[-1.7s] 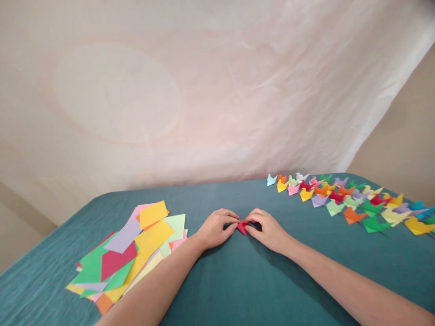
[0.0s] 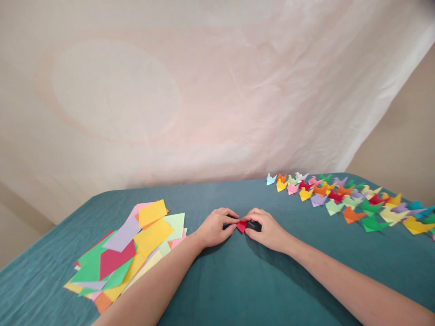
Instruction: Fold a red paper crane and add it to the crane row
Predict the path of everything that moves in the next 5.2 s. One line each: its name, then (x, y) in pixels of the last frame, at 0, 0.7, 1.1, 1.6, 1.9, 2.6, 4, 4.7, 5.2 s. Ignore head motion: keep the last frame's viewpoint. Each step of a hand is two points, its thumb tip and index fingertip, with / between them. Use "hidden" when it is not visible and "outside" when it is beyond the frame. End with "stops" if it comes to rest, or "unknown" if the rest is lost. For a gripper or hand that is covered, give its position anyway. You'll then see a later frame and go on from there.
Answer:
right hand: (247, 230)/(241, 225) (245, 226)/(241, 224) (244, 222)/(242, 225) (245, 221)/(241, 223) (244, 221)/(240, 223) (245, 221)/(241, 225) stops

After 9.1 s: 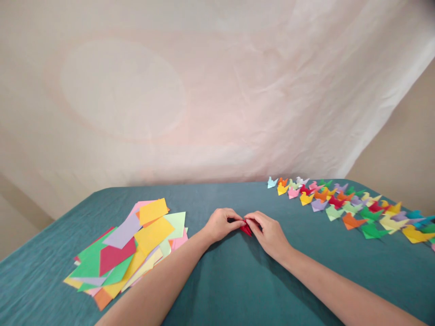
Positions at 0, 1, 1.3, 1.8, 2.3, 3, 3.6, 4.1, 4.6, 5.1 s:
left hand: (244, 223)/(246, 225) (245, 224)/(245, 224) (245, 223)/(245, 224) (244, 223)/(246, 224) (243, 221)/(244, 224) (241, 224)/(242, 225) (238, 226)/(246, 225) (239, 223)/(242, 224) (237, 225)/(241, 227) (233, 226)/(243, 225)

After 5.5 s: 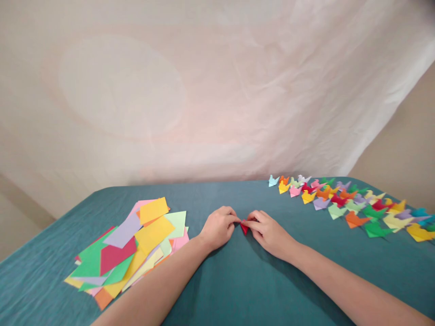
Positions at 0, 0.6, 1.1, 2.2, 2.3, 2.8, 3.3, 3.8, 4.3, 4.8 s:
left hand: (232, 223)/(242, 223) (234, 225)/(246, 224) (234, 226)/(246, 225) (246, 231)/(243, 230) (247, 231)/(245, 230) (248, 231)/(246, 231) (250, 229)/(245, 229) (235, 229)/(245, 225) stops
right hand: (252, 228)/(239, 225) (253, 230)/(239, 227) (257, 229)/(242, 230) (256, 227)/(243, 229) (255, 227)/(242, 229) (254, 227)/(243, 230) (254, 228)/(245, 232) (255, 228)/(242, 228) (254, 230)/(241, 229) (260, 235)/(241, 229)

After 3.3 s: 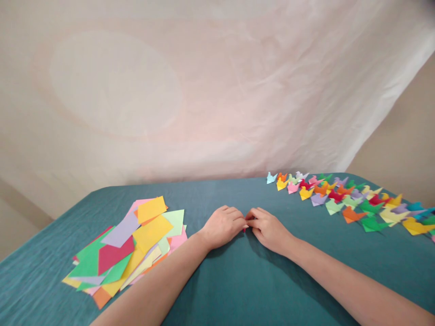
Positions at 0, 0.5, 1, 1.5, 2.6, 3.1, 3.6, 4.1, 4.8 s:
left hand: (247, 227)/(243, 226) (232, 226)/(242, 223) (234, 223)/(243, 223) (234, 224)/(243, 223) (238, 229)/(240, 225) (237, 228)/(239, 225) (241, 233)/(241, 230) (239, 240)/(246, 234) (238, 235)/(242, 232)
right hand: (251, 225)/(243, 229) (253, 225)/(240, 225) (252, 227)/(239, 226) (257, 232)/(239, 227) (269, 229)/(247, 235) (257, 225)/(241, 226) (253, 226)/(242, 229) (256, 225)/(245, 229) (258, 222)/(246, 224)

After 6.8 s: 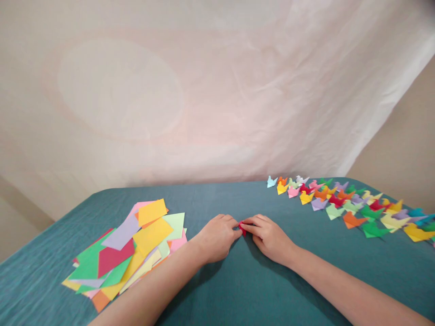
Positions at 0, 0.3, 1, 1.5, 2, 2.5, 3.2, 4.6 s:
left hand: (234, 241)/(242, 236) (229, 227)/(240, 227) (233, 232)/(244, 228) (239, 236)/(244, 235) (240, 238)/(244, 237) (241, 240)/(245, 238) (233, 230)/(246, 224) (232, 231)/(245, 225)
right hand: (252, 232)/(238, 226) (251, 232)/(238, 228) (253, 233)/(240, 229) (254, 232)/(240, 229) (253, 233)/(240, 230) (253, 233)/(241, 231) (252, 233)/(241, 230) (264, 237)/(244, 242)

